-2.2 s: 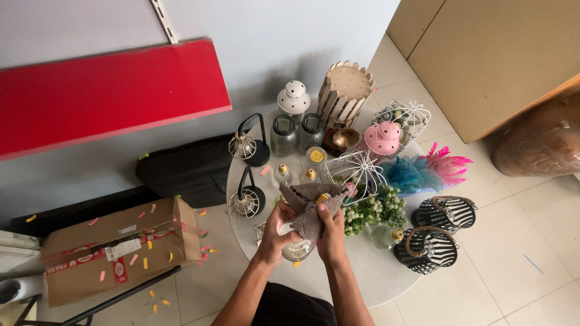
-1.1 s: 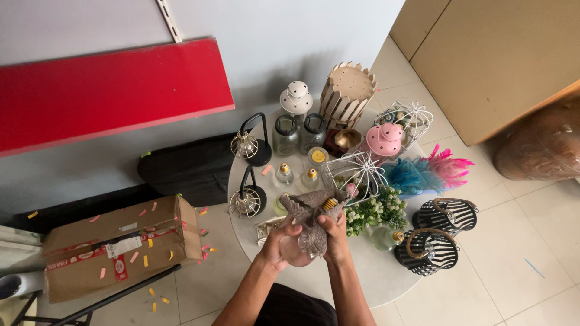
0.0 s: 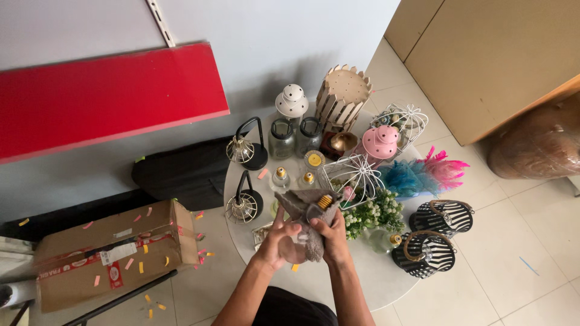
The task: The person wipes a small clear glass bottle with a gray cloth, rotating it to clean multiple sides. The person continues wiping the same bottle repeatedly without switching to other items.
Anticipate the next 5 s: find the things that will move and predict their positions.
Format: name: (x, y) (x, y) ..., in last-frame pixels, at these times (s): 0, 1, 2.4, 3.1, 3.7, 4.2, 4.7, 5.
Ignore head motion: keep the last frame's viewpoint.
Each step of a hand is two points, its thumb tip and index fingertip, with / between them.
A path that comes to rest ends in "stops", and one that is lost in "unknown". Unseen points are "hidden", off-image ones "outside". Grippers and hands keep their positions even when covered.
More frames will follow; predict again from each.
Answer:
clear bulb-shaped glass bottle with gold cap: (300, 235) (309, 236) (308, 235) (321, 235) (328, 238) (333, 248) (334, 241) (332, 241)
gray cloth: (309, 213) (330, 211) (322, 209) (330, 210) (336, 216) (337, 223) (340, 219) (341, 217)
left hand: (296, 228)/(292, 196) (292, 224)/(320, 223) (306, 236)/(304, 220) (318, 236)/(316, 223) (347, 250)/(319, 225) (330, 257)/(324, 233) (351, 259)/(325, 231) (346, 259)/(323, 233)
right hand: (313, 220)/(317, 201) (337, 213)/(335, 196) (333, 212)/(328, 201) (338, 217)/(333, 202) (338, 222)/(336, 205) (349, 227)/(339, 213) (344, 225)/(341, 209) (345, 221)/(342, 207)

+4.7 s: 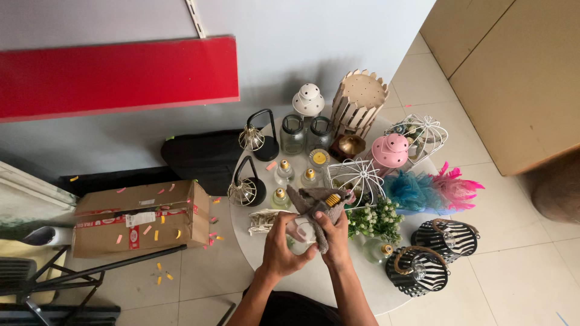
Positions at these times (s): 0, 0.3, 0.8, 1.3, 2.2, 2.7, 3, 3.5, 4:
clear bulb-shaped glass bottle with gold cap: (306, 227) (307, 227) (302, 227) (306, 218) (301, 223) (301, 217) (297, 215) (305, 223) (298, 209)
left hand: (317, 245)/(299, 216) (313, 245)/(299, 218) (285, 225)/(299, 209) (320, 238)/(293, 204) (295, 227)/(301, 221) (300, 230)/(292, 207) (306, 228)/(284, 204) (299, 233)/(299, 214) (300, 226)/(283, 205)
right hand: (319, 214)/(322, 200) (322, 211)/(326, 200) (314, 213)/(317, 201) (315, 214)/(327, 195) (311, 216)/(322, 198) (314, 215)/(319, 198) (312, 217)/(310, 204) (318, 215)/(324, 199) (310, 223)/(317, 203)

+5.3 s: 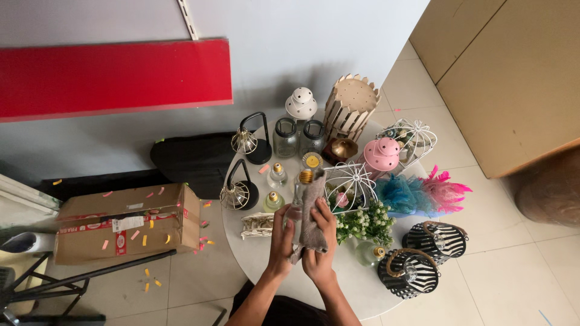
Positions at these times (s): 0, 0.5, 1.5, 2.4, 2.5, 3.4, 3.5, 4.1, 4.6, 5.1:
clear bulb-shaped glass bottle with gold cap: (298, 208) (299, 209) (304, 214) (312, 213) (310, 212) (307, 215) (308, 215) (296, 203) (296, 212) (295, 212)
gray cloth: (313, 214) (316, 224) (328, 221) (331, 220) (331, 221) (324, 221) (325, 222) (312, 211) (306, 208) (303, 221)
left hand: (289, 222)/(294, 206) (294, 223)/(289, 201) (311, 241)/(291, 205) (312, 236)/(298, 206) (312, 235)/(295, 203) (302, 241)/(296, 203) (305, 242)/(295, 204) (298, 227)/(284, 194) (294, 232)/(292, 202) (284, 223)/(293, 203)
right hand: (308, 231)/(313, 210) (313, 237)/(318, 213) (332, 227)/(330, 211) (337, 220)/(331, 205) (334, 222)/(330, 206) (329, 218)/(330, 202) (330, 217)/(327, 203) (308, 233)/(317, 206) (308, 236)/(309, 208) (302, 245)/(305, 220)

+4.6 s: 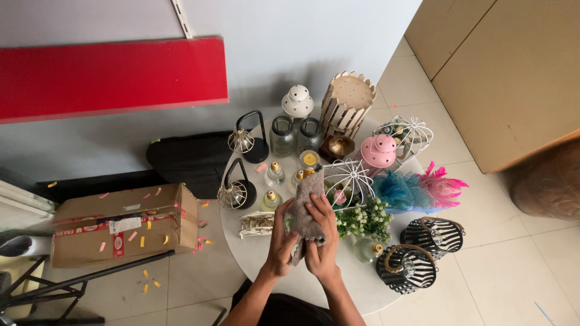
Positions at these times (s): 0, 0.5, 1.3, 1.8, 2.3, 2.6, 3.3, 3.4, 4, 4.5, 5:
clear bulb-shaped glass bottle with gold cap: (295, 209) (295, 209) (295, 201) (299, 210) (304, 217) (304, 213) (303, 208) (306, 208) (313, 210) (307, 217) (306, 223)
gray cloth: (306, 206) (303, 218) (304, 231) (317, 226) (332, 226) (336, 217) (329, 208) (331, 210) (334, 218) (333, 213) (334, 207)
left hand: (294, 229)/(292, 199) (284, 221)/(292, 201) (286, 232)/(288, 194) (299, 235)/(294, 207) (310, 239)/(300, 215) (320, 243)/(297, 215) (315, 230)/(291, 203) (316, 231)/(295, 202) (315, 231)/(302, 199) (298, 229)/(297, 205) (298, 235)/(297, 214)
right hand: (308, 233)/(309, 205) (302, 242)/(305, 217) (300, 248)/(313, 222) (312, 247)/(326, 216) (342, 233)/(332, 210) (320, 232)/(336, 214) (325, 225)/(328, 211) (334, 226)/(327, 211) (339, 222)/(325, 205) (328, 220)/(325, 206) (333, 217)/(325, 207)

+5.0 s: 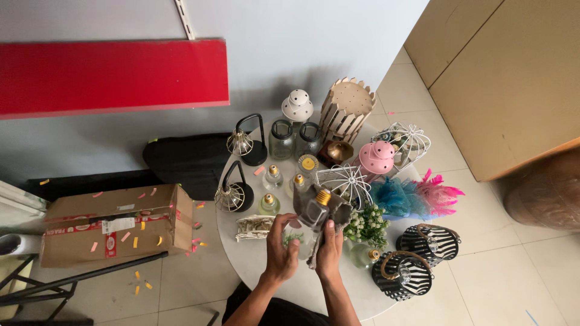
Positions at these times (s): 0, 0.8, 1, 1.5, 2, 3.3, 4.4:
clear bulb-shaped glass bottle with gold cap: (304, 226) (306, 229) (306, 230) (303, 225) (311, 236) (304, 243) (310, 236)
gray cloth: (333, 211) (332, 209) (331, 209) (324, 219) (331, 204) (326, 215) (327, 213)
left hand: (297, 238)/(296, 217) (302, 235)/(300, 221) (300, 236)/(297, 219) (301, 231)/(294, 217) (305, 241)/(303, 228) (287, 229)/(303, 229) (290, 222)/(304, 220)
right hand: (332, 221)/(324, 211) (337, 220)/(327, 208) (335, 220)/(324, 209) (327, 227)/(320, 214) (347, 215)/(334, 209) (351, 217)/(338, 205) (363, 221)/(341, 202)

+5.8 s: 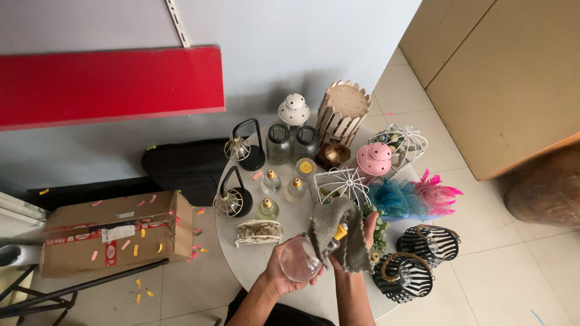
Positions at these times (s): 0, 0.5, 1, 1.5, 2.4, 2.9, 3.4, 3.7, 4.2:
clear bulb-shaped glass bottle with gold cap: (308, 253) (309, 251) (307, 250) (313, 261) (304, 240) (298, 238) (292, 231) (299, 234) (298, 247)
gray cloth: (337, 226) (331, 225) (327, 225) (339, 230) (334, 203) (316, 211) (305, 223) (310, 230) (316, 234)
left hand: (296, 233)/(319, 248) (295, 230)/(320, 244) (289, 230)/(320, 248) (298, 240)/(326, 261) (283, 227)/(299, 226) (283, 228)/(295, 225) (285, 231)/(282, 219) (288, 237)/(290, 223) (285, 235)/(299, 237)
right hand: (378, 214)/(341, 202) (368, 215)/(334, 204) (364, 217)/(331, 203) (379, 218)/(339, 205) (335, 236)/(346, 209) (326, 221)/(326, 214) (310, 230)/(317, 209) (316, 225)/(322, 203) (329, 218)/(322, 215)

